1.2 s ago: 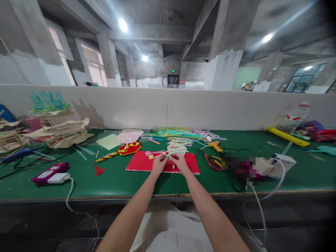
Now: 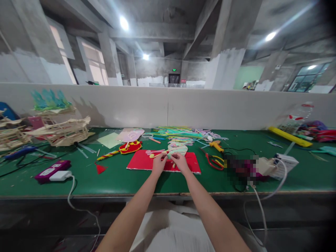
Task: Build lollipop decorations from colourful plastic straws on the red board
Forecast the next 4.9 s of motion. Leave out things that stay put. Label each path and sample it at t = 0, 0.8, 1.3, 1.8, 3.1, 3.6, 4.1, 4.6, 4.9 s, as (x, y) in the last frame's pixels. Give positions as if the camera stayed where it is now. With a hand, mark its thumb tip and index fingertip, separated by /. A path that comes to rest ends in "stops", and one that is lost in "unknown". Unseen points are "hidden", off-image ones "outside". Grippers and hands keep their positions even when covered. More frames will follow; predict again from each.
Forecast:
pale yellow spiral lollipop: (152, 156) (152, 156) (152, 156) (152, 156) (154, 152) (164, 154) (166, 156) (163, 154) (163, 155)
left hand: (167, 157)/(168, 155) (168, 158)/(168, 156) (166, 156)/(167, 154) (167, 157)/(169, 155) (155, 152)/(152, 152) (164, 157)/(164, 154) (165, 159)/(165, 156) (162, 156)/(162, 154) (163, 156)/(162, 154)

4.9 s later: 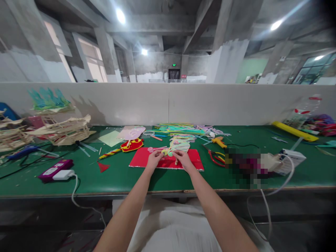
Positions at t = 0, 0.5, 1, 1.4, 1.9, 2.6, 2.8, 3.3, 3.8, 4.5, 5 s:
left hand: (165, 154)/(164, 152) (168, 156)/(168, 155) (168, 157)/(169, 155) (168, 157)/(168, 155) (168, 157)/(169, 156) (168, 158)/(167, 158) (168, 158)/(167, 159) (169, 158)/(168, 155) (169, 158)/(167, 156) stops

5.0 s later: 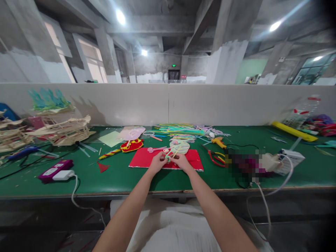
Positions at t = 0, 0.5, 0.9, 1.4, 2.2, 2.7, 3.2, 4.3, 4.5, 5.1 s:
left hand: (168, 159)/(167, 158) (167, 157)/(168, 155) (167, 156)/(167, 155) (168, 157)/(168, 157) (170, 160)/(168, 160) (170, 160)/(168, 161) (170, 160)/(169, 160) (166, 157)/(165, 157) (163, 156)/(165, 155) (146, 149)/(145, 149)
right hand: (170, 158)/(170, 157) (171, 157)/(171, 156) (173, 154)/(171, 155) (171, 156)/(170, 156) (176, 152)/(176, 153) (181, 148)/(177, 152) (185, 147)/(179, 152) (181, 148)/(180, 149) (182, 149)/(183, 145) (178, 150)/(175, 153)

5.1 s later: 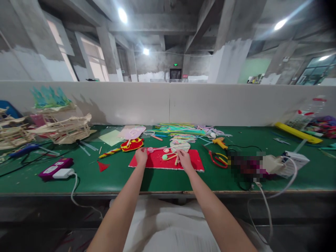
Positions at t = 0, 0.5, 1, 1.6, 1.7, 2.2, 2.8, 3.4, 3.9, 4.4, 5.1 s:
pink spiral lollipop: (151, 150) (150, 148) (171, 152) stops
left hand: (146, 149)/(145, 148) (151, 147)/(150, 147) (170, 153)/(170, 152) (171, 153)/(171, 153) (171, 154)/(171, 154) (170, 153)/(170, 153) (171, 154)/(171, 155) (171, 154)/(171, 154) (171, 153)/(171, 154) (172, 154)/(172, 155) (168, 153)/(169, 153)

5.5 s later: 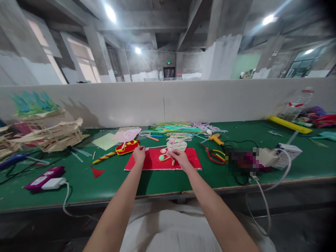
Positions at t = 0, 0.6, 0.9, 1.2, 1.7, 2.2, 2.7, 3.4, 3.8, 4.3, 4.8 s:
pale lilac-pink spiral lollipop: (146, 149) (155, 141) (166, 150) (168, 149) (169, 149) (169, 149) stops
left hand: (146, 149)/(146, 148) (156, 143)/(154, 143) (168, 150)/(167, 149) stops

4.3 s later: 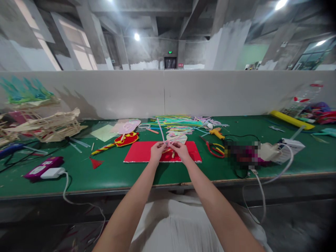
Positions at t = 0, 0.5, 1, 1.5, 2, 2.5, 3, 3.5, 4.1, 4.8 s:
left hand: (167, 144)/(166, 143) (168, 145)/(167, 143) (166, 144)/(164, 142) (168, 145)/(167, 143) (169, 146)/(168, 146) (170, 146)/(169, 145) (168, 145)/(169, 143) (171, 147)/(170, 147) (168, 146)/(170, 148) (171, 148)/(171, 150)

